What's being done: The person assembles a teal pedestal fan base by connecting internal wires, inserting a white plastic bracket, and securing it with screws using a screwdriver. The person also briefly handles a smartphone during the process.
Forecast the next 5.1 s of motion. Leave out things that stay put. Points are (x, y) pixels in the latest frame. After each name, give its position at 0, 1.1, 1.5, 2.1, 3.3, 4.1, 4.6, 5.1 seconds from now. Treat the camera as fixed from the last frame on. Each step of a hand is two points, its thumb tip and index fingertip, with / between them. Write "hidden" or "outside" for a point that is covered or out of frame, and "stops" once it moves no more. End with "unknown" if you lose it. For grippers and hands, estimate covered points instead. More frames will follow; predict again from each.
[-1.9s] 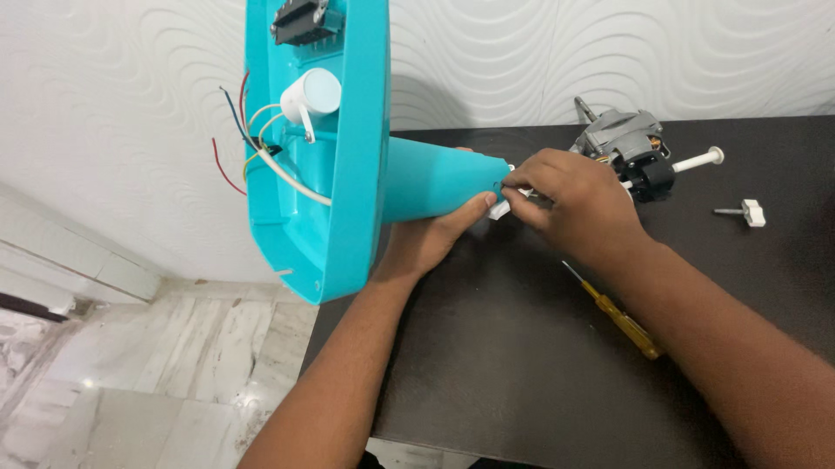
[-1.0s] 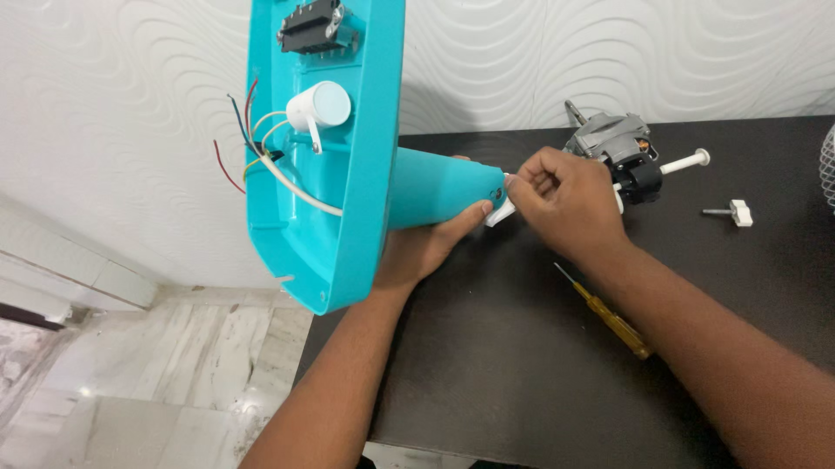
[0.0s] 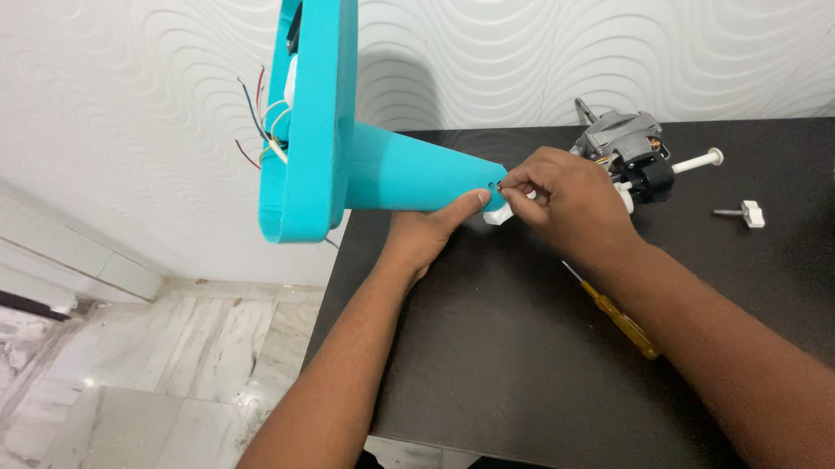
teal fan base: (352, 150) (343, 151) (339, 165) (343, 159) (348, 162) (341, 165) (346, 170) (341, 164)
left hand: (482, 195)/(472, 181) (479, 190)/(469, 179) (481, 189)/(471, 172) (482, 190)/(473, 181) (484, 191)/(475, 176) (480, 190)/(471, 168) (478, 196)/(471, 176) (472, 191)/(461, 165)

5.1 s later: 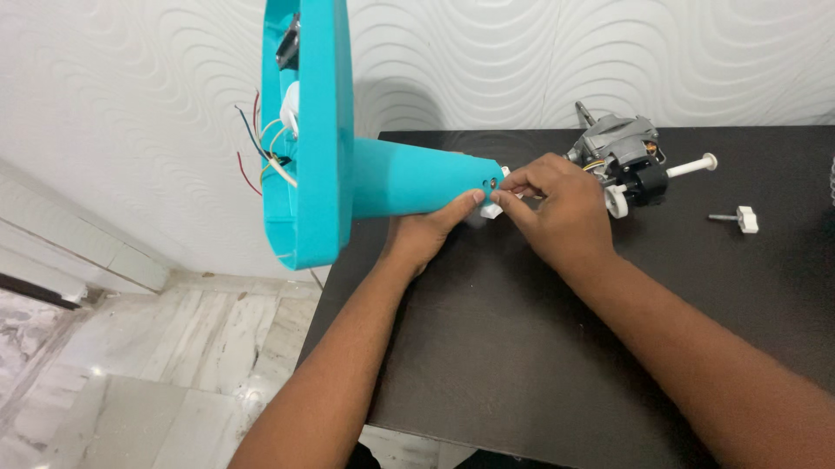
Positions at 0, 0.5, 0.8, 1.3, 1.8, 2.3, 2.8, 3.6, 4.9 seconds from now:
teal fan base: (347, 163) (355, 162) (346, 155) (359, 171) (354, 171) (336, 145) (325, 151) (331, 162) (325, 176)
white plastic bracket: (492, 208) (496, 208) (496, 210) (498, 202) (506, 190) (511, 190) (498, 190) (511, 159) (511, 189)
left hand: (476, 192)/(465, 166) (480, 198)/(465, 171) (476, 193)/(465, 179) (488, 192)/(484, 183) (488, 193)/(481, 163) (476, 174)/(464, 161) (459, 162)/(458, 160) (451, 168)/(454, 152) (468, 171)/(457, 156)
right hand: (497, 197)/(509, 185) (500, 201)/(503, 185) (500, 199)/(498, 186) (499, 192)/(504, 181) (513, 181)/(509, 193) (498, 219)/(506, 159) (484, 207)/(491, 159) (501, 170)/(495, 149) (569, 217)/(590, 221)

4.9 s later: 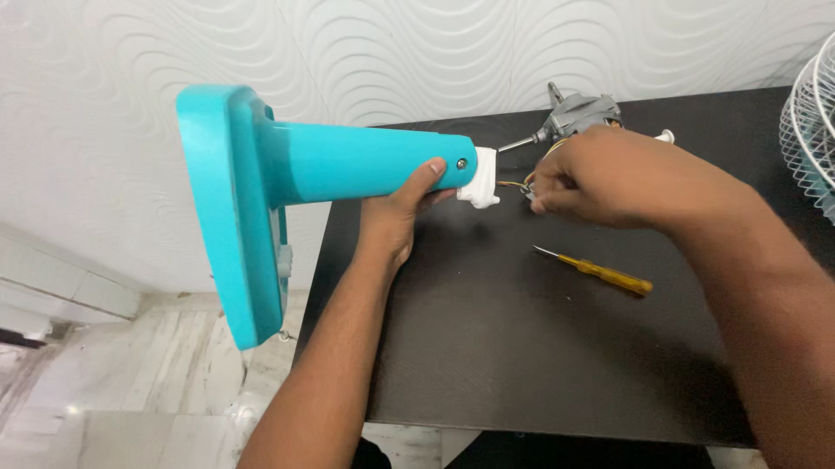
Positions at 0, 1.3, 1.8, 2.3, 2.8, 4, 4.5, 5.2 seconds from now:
teal fan base: (290, 180) (304, 179) (304, 177) (307, 179) (299, 178) (299, 176) (301, 178) (306, 179)
yellow screwdriver: (600, 272) (495, 162) (480, 153) (484, 151) (497, 148) (505, 154) (483, 164) (485, 170)
white plastic bracket: (480, 179) (469, 184) (471, 182) (472, 187) (468, 183) (468, 175) (465, 168) (464, 167)
left hand: (435, 164)/(424, 150) (435, 164)/(423, 157) (437, 167)/(420, 157) (440, 173)/(419, 162) (434, 167)/(416, 159) (437, 168)/(420, 161) (433, 171)/(416, 162) (437, 175)/(422, 169)
right hand: (539, 202)/(559, 203) (503, 187)/(493, 166) (503, 145)/(514, 153) (498, 158)/(517, 162) (509, 179)/(507, 159) (506, 188)/(507, 169) (487, 192)/(489, 168) (486, 181)/(502, 178)

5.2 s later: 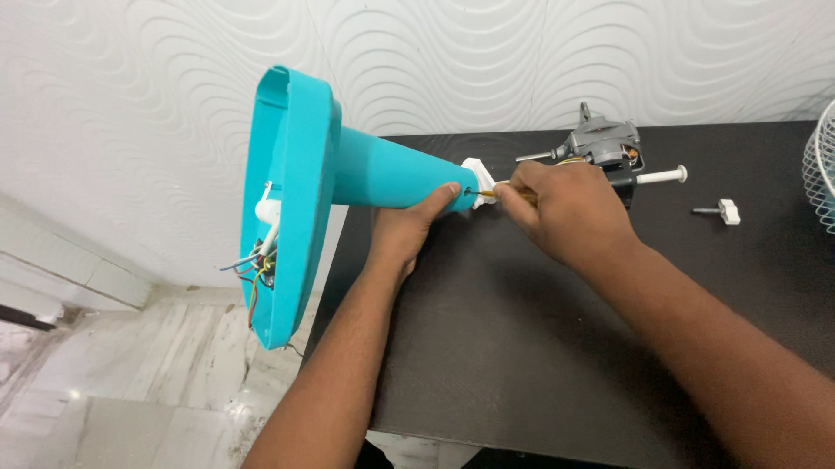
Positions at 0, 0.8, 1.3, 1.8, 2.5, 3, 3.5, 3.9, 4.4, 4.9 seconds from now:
right hand: (502, 197)/(518, 194) (502, 206)/(511, 191) (498, 193)/(508, 188) (496, 192)/(519, 196) (494, 194)/(502, 182) (502, 188)/(518, 191) (504, 194)/(519, 192) (506, 201)/(516, 178) (492, 206)/(502, 188) (491, 209)/(508, 191)

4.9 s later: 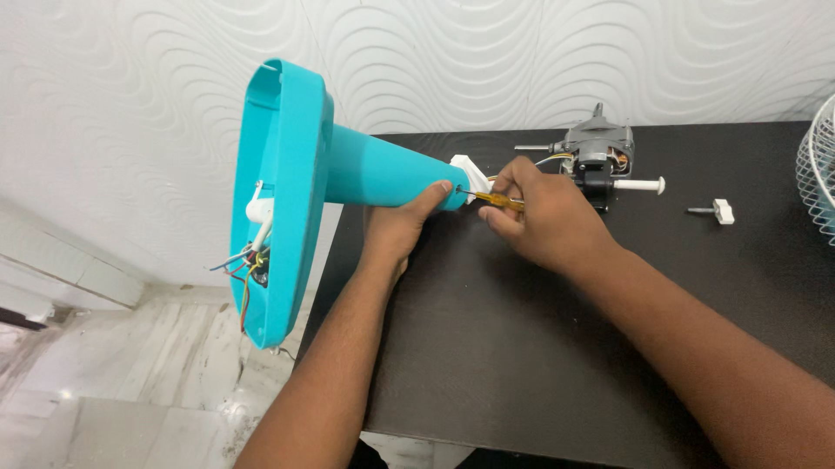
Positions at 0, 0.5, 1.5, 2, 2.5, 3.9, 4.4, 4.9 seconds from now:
teal fan base: (313, 182) (312, 174) (320, 176) (315, 181) (312, 184) (329, 195) (332, 195) (327, 181)
right hand: (486, 210)/(503, 191) (494, 195)/(503, 205) (506, 207)/(516, 191) (493, 201)/(510, 189) (495, 197)/(508, 200) (489, 216)/(488, 198) (493, 215)/(499, 195) (495, 191)/(504, 189)

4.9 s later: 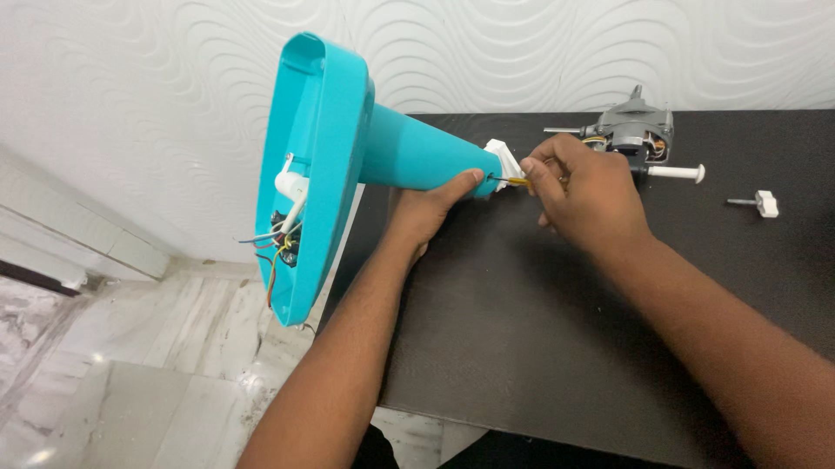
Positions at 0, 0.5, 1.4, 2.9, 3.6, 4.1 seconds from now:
white plastic bracket: (504, 162) (498, 159) (498, 159) (503, 158) (505, 151) (510, 145)
left hand: (477, 177)/(464, 166) (471, 168)/(452, 158) (469, 167)/(454, 157) (477, 172)/(460, 159) (479, 173)/(461, 162) (480, 173)/(451, 154)
right hand: (523, 173)/(532, 170) (520, 185)/(528, 163) (508, 185)/(523, 176) (518, 183)/(515, 188) (524, 178)/(507, 190) (528, 191)/(533, 199)

